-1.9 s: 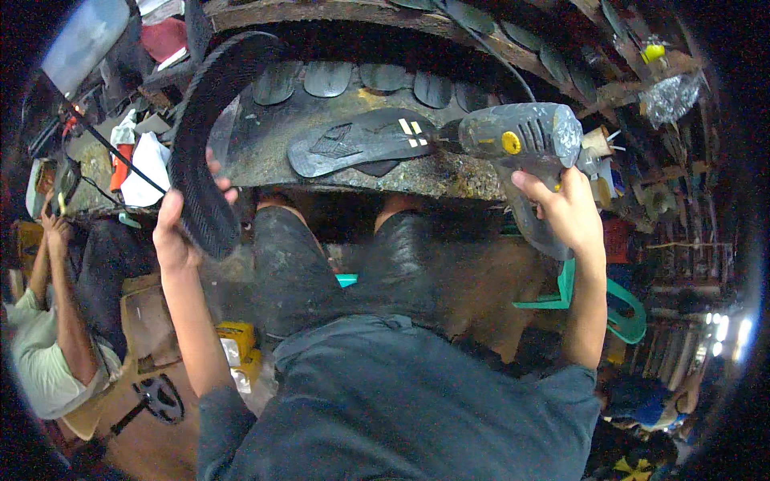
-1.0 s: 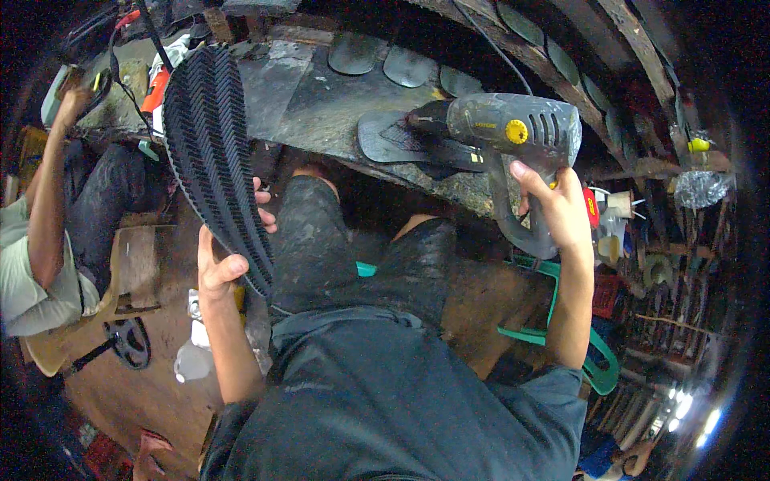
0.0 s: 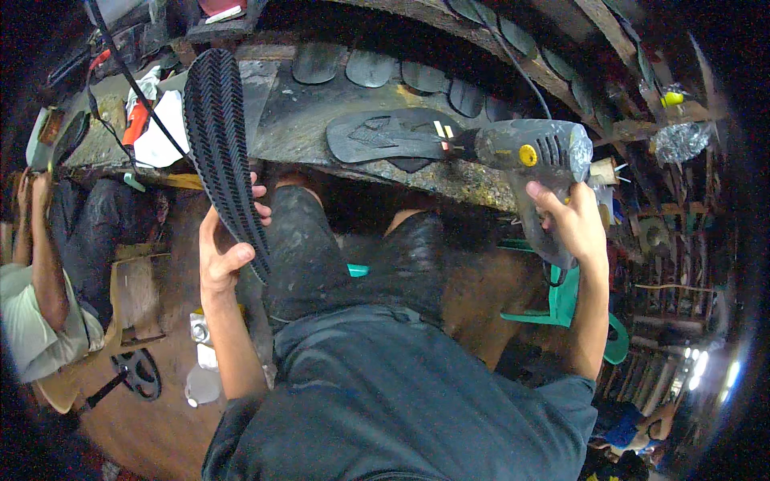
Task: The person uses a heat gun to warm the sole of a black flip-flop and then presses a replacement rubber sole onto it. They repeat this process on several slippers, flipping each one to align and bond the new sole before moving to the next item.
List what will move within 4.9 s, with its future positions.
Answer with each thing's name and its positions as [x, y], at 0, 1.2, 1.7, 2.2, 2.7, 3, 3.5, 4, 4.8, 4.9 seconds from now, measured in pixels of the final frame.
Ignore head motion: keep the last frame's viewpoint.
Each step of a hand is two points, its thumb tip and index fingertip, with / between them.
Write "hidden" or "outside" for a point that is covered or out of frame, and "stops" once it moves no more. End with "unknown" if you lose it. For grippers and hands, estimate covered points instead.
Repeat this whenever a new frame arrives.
grey heat gun with yellow dial: [532, 150] [593, 153] [519, 165] [517, 153] [562, 165] [578, 180] [574, 216] [590, 208] [545, 195] [546, 191]
black treaded rubber sole: [223, 156] [375, 82] [387, 139] [392, 136] [360, 126] [225, 124] stops
black flip-flop with pale strap tabs: [395, 136] [395, 136] [395, 136] [395, 136] [376, 153] [249, 137] [268, 103] stops
black treaded rubber sole: [315, 63] [315, 63] [315, 63] [315, 63] [315, 63] [315, 63] [319, 68] [348, 60] [392, 159] [391, 159]
black flip-flop with pale strap tabs: hidden hidden hidden hidden hidden hidden hidden [364, 44] [437, 118] [437, 118]
left hand: [250, 249]/[250, 180] [368, 158]/[334, 93] [369, 177]/[360, 86] [366, 168]/[368, 86] [346, 165]/[326, 81] [245, 158]/[185, 124] [348, 43]/[303, 17] [336, 107]/[307, 62] [316, 190]/[306, 180] [318, 189]/[316, 177]
right hand: [530, 189]/[540, 185] [591, 194]/[592, 183] [518, 212]/[525, 190] [512, 196]/[519, 175] [555, 208]/[560, 196] [569, 227]/[576, 218] [566, 264]/[576, 244] [582, 245]/[587, 235] [539, 234]/[548, 225] [541, 228]/[551, 223]

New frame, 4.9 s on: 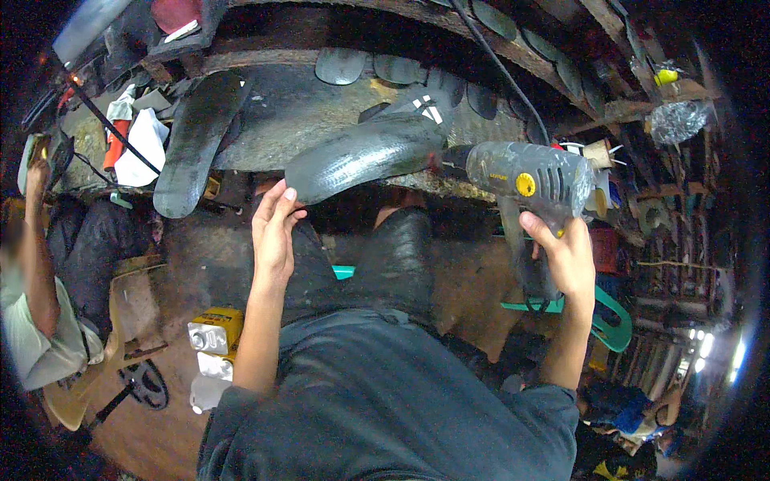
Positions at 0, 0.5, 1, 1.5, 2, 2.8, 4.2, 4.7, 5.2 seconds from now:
grey heat gun with yellow dial: [527, 178] [520, 141] [484, 125] [448, 132] [443, 181] [519, 158] [517, 168] [521, 128] [493, 123]
black treaded rubber sole: [363, 156] [359, 157] [352, 161] [338, 167] [342, 159] [360, 156] [243, 102] [231, 190] [237, 187]
left hand: [290, 193]/[290, 181] [294, 192]/[291, 176] [275, 190]/[297, 176] [260, 185]/[300, 175] [258, 183]/[298, 175] [288, 184]/[274, 173] [228, 142]/[195, 116] [229, 236]/[226, 185] [240, 236]/[226, 186]
right hand: [522, 219]/[535, 212] [517, 175]/[525, 177] [486, 169]/[496, 159] [458, 187]/[467, 167] [459, 243]/[466, 188] [515, 194]/[523, 193] [511, 209]/[524, 195] [515, 156]/[525, 157] [492, 159]/[500, 154]

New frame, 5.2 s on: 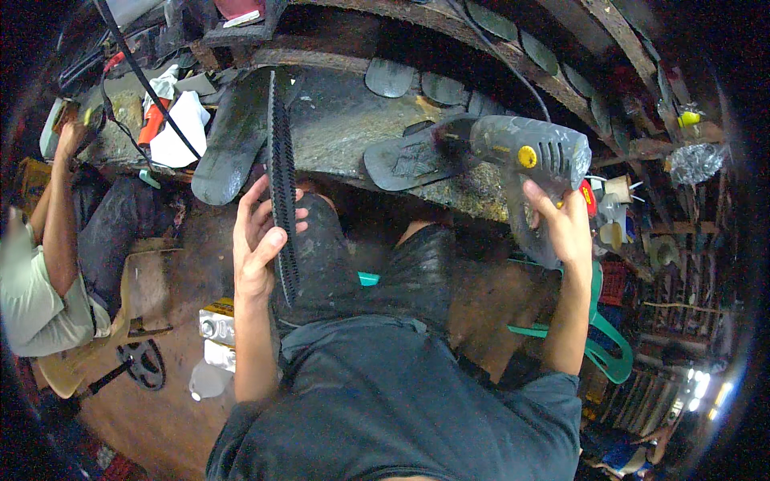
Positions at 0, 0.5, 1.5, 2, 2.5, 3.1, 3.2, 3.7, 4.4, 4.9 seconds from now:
grey heat gun with yellow dial: [529, 153] [485, 184] [542, 166] [524, 197] [574, 222] [581, 212] [581, 213] [561, 218] [557, 239] [579, 239]
black treaded rubber sole: [282, 183] [293, 188] [339, 128] [358, 121] [433, 148] [369, 130] [353, 123] [292, 115] [301, 129] [301, 129]
black flip-flop with pale strap tabs: [419, 158] [419, 158] [419, 158] [419, 158] [434, 164] [372, 145] [356, 138] [312, 129] hidden hidden
black treaded rubber sole: [390, 77] [390, 77] [390, 77] [390, 77] [390, 77] [390, 77] [390, 77] [390, 77] [390, 77] [373, 57]
left hand: [284, 231]/[269, 180] [291, 227]/[278, 185] [335, 190]/[305, 141] [358, 161]/[322, 120] [435, 182]/[427, 98] [362, 179]/[324, 115] [347, 177]/[302, 118] [294, 130]/[247, 100] [391, 61]/[368, 17] [384, 52]/[348, 37]
right hand: [526, 187]/[532, 182] [488, 234]/[494, 205] [532, 199]/[540, 201] [519, 238]/[526, 223] [563, 262]/[571, 253] [563, 251]/[576, 238] [565, 254]/[578, 240] [553, 260]/[562, 248] [544, 284]/[556, 264] [566, 278]/[576, 270]

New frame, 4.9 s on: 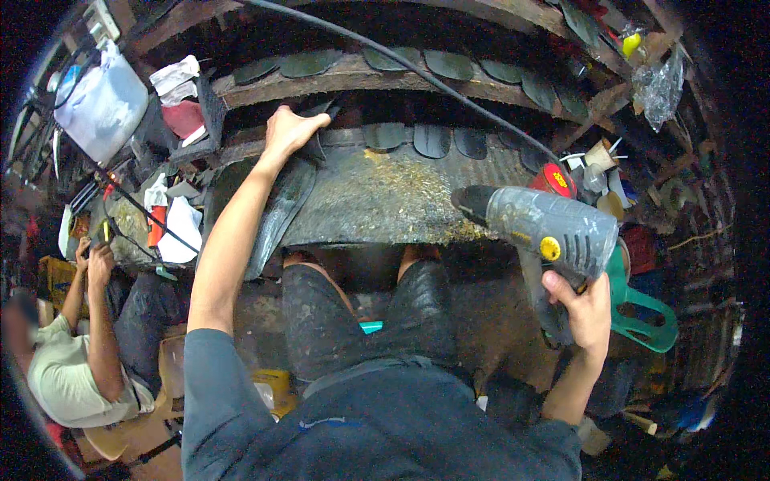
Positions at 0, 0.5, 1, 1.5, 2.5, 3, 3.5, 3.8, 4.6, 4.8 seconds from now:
grey heat gun with yellow dial: [549, 231] [555, 233] [546, 234] [530, 257] [528, 222] [510, 191] [493, 154] [478, 151] [417, 212] [416, 233]
black treaded rubber sole: [315, 130] [360, 137] [345, 139] [356, 135] [396, 208] [385, 214] [379, 215] [372, 217] [332, 231] [332, 231]
black flip-flop with pale strap tabs: hidden hidden hidden hidden [397, 235] [361, 229] stops
left hand: [325, 121]/[295, 116] [386, 146]/[348, 113] [320, 155]/[317, 132] [370, 132]/[334, 110] [381, 255]/[375, 207] [341, 262]/[326, 246] [336, 261]/[335, 248] [331, 261]/[336, 247] [305, 258]/[333, 246] [303, 259]/[326, 247]
right hand: [544, 276]/[558, 263] [551, 278]/[566, 268] [542, 280]/[557, 262] [528, 308]/[541, 276] [531, 273]/[541, 253] [510, 228]/[524, 222] [495, 185]/[512, 194] [482, 183]/[502, 188] [433, 258]/[438, 227] [434, 279]/[437, 242]

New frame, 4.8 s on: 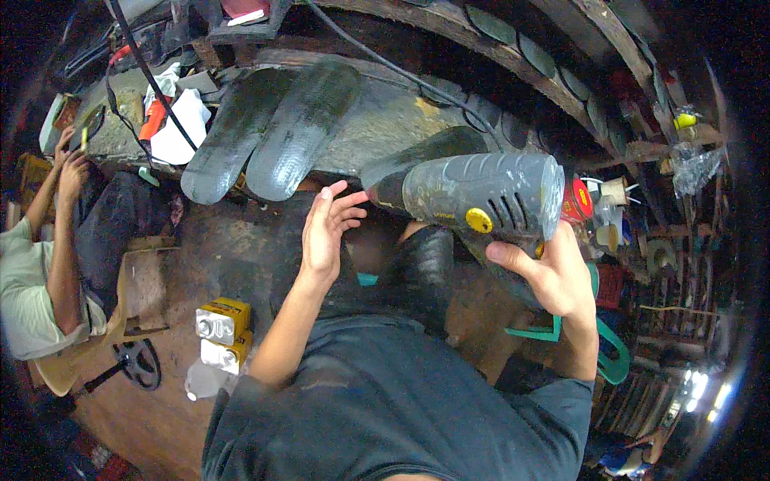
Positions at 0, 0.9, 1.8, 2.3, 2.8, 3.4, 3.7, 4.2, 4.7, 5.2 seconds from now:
grey heat gun with yellow dial: [481, 198] [518, 170] [560, 198] [540, 170] [488, 183] [527, 201] [551, 193] [513, 183] [577, 219] [530, 201]
black treaded rubber sole: [409, 162] [448, 158] [368, 141] [327, 163] [325, 169] [346, 162] [339, 164] [351, 155] [443, 168] [433, 166]
black flip-flop with pale strap tabs: [468, 176] [468, 176] [468, 176] [468, 176] [468, 176] [468, 176] [468, 176] [468, 176] [468, 176] [446, 186]
left hand: [325, 189]/[347, 183] [424, 200]/[418, 120] [340, 172]/[342, 134] [303, 222]/[323, 170] [316, 232]/[302, 158] [335, 224]/[321, 156] [332, 222]/[318, 155] [351, 208]/[321, 142] [422, 205]/[437, 133] [412, 207]/[415, 126]
right hand: [491, 250]/[496, 214] [522, 210]/[529, 189] [554, 229]/[565, 224] [535, 200]/[542, 199] [492, 231]/[498, 205] [526, 243]/[535, 223] [545, 225]/[553, 220] [514, 226]/[522, 206] [567, 257]/[571, 250] [522, 244]/[532, 225]

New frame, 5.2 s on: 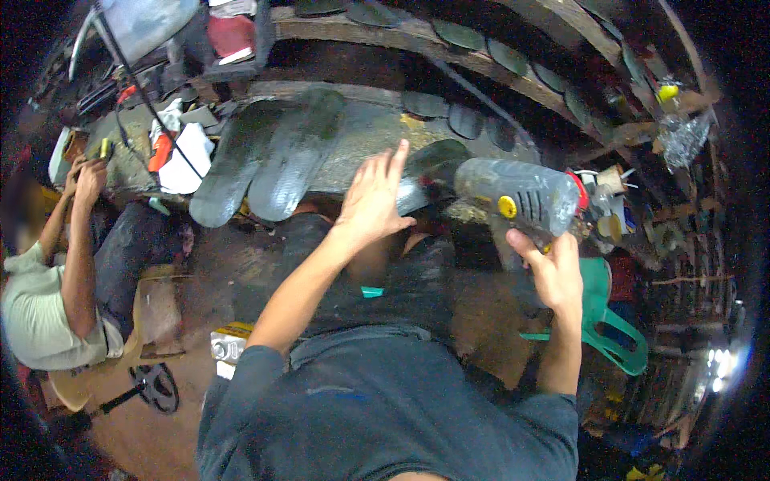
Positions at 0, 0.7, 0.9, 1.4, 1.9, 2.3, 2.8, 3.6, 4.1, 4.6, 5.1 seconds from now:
grey heat gun with yellow dial: [515, 197] [546, 219] [546, 232] [537, 256] [577, 224] [542, 222] [554, 195] [488, 174] [481, 216] [554, 219] [505, 198]
black treaded rubber sole: [421, 177] [263, 134] [255, 149] stops
black flip-flop with pale strap tabs: [428, 192] [295, 121] stops
black treaded rubber sole: [423, 105] [423, 105] [423, 105] [408, 100] [441, 175] [424, 188] [419, 191] [398, 194] [404, 189] [421, 191] [433, 183]
black flip-flop with pale strap tabs: hidden hidden hidden hidden [446, 198] [432, 159] [441, 159] stops
left hand: [407, 218]/[400, 141] [282, 161]/[234, 104] [388, 128]/[366, 76] [416, 93]/[380, 55] [399, 216]/[424, 150] [391, 212]/[368, 162] [351, 207]/[347, 194] [333, 200]/[359, 196] [313, 202]/[346, 197] [336, 202]/[339, 193] [414, 219]/[419, 148]
right hand: [511, 239]/[521, 221] [544, 259]/[553, 250] [540, 276]/[548, 259] [528, 296]/[548, 276] [565, 265]/[570, 258] [538, 259]/[548, 248] [550, 224]/[558, 228] [493, 211]/[499, 205] [492, 263]/[498, 236] [549, 254]/[558, 244] [512, 237]/[522, 216]

